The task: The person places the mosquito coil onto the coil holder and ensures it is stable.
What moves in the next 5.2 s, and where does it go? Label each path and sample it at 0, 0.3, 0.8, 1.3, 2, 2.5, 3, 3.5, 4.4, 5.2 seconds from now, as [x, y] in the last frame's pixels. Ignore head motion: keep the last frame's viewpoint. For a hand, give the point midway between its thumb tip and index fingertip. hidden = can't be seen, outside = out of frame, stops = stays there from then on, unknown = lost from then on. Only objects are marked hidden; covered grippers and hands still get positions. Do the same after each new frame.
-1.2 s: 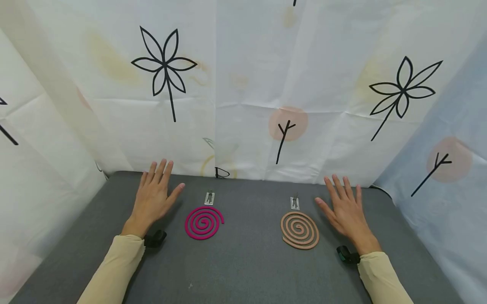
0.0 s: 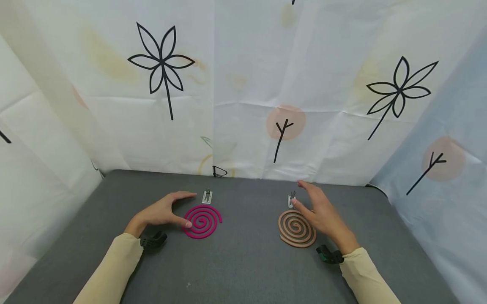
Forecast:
magenta spiral mosquito coil: [202, 222] [202, 222] [202, 222] [202, 222] [202, 222] [202, 222] [202, 221] [202, 221] [202, 216] [207, 201]
left hand: [192, 210] [191, 216] [192, 219] [191, 219] [192, 220] [193, 221] [193, 221] [192, 221] [187, 210] [192, 193]
right hand: [295, 192] [272, 197] [234, 200] [216, 208] [213, 221] [212, 221] [213, 217] [214, 214] [216, 211] [219, 206]

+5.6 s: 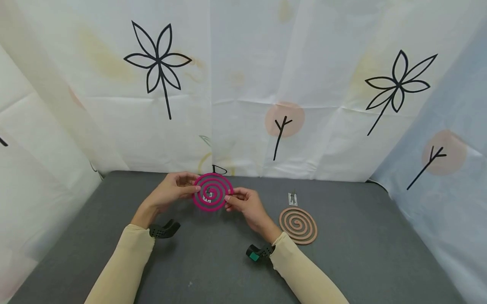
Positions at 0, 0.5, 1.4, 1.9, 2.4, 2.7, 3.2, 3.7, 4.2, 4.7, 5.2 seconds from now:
magenta spiral mosquito coil: [212, 193] [214, 188] [209, 179] [208, 181] [208, 183] [209, 184] stops
left hand: [199, 185] [199, 183] [194, 176] [193, 177] [192, 178] [193, 181] stops
right hand: [224, 198] [226, 192] [220, 181] [218, 185] [218, 187] stops

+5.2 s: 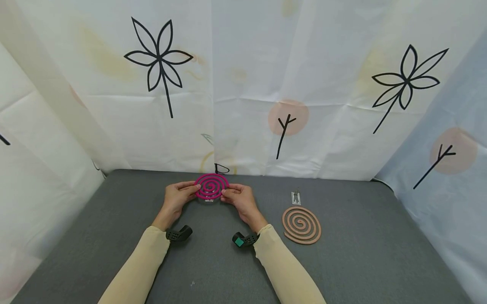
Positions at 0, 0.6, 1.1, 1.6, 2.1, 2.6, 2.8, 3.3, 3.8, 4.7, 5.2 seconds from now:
left hand: [195, 185] [195, 184] [195, 184] [196, 185] [195, 184] [195, 184] [195, 184] [195, 184] [191, 181] [212, 175] [240, 191]
right hand: [222, 189] [223, 189] [222, 189] [222, 189] [222, 190] [222, 190] [223, 191] [226, 190] [231, 189] [261, 187] [300, 198]

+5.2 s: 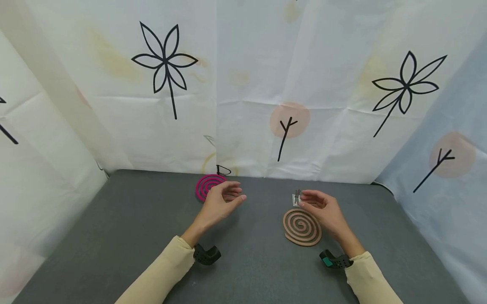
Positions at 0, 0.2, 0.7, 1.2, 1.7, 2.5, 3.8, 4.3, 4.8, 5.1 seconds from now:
left hand: [242, 192] [251, 195] [276, 209] [290, 218] [289, 220] [288, 222] [289, 226] [290, 227] [290, 225] [287, 218]
right hand: [301, 200] [310, 204] [313, 209] [312, 212] stops

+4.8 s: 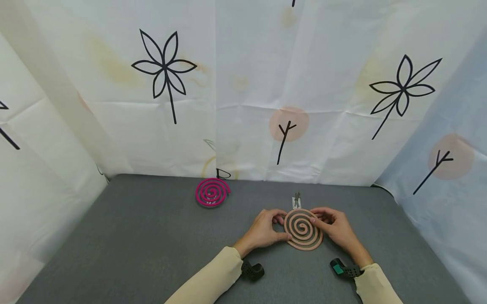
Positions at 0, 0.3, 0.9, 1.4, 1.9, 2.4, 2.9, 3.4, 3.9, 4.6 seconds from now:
tan spiral mosquito coil: [303, 230] [303, 229] [302, 227] [299, 221] [294, 211] [290, 198] [294, 192] [298, 187] stops
left hand: [290, 227] [287, 221] [285, 217] [284, 211] [278, 202] [272, 191] [276, 184] [282, 184] stops
right hand: [311, 217] [311, 216] [311, 214] [311, 211] [308, 202] [303, 188] [308, 184] [314, 181] stops

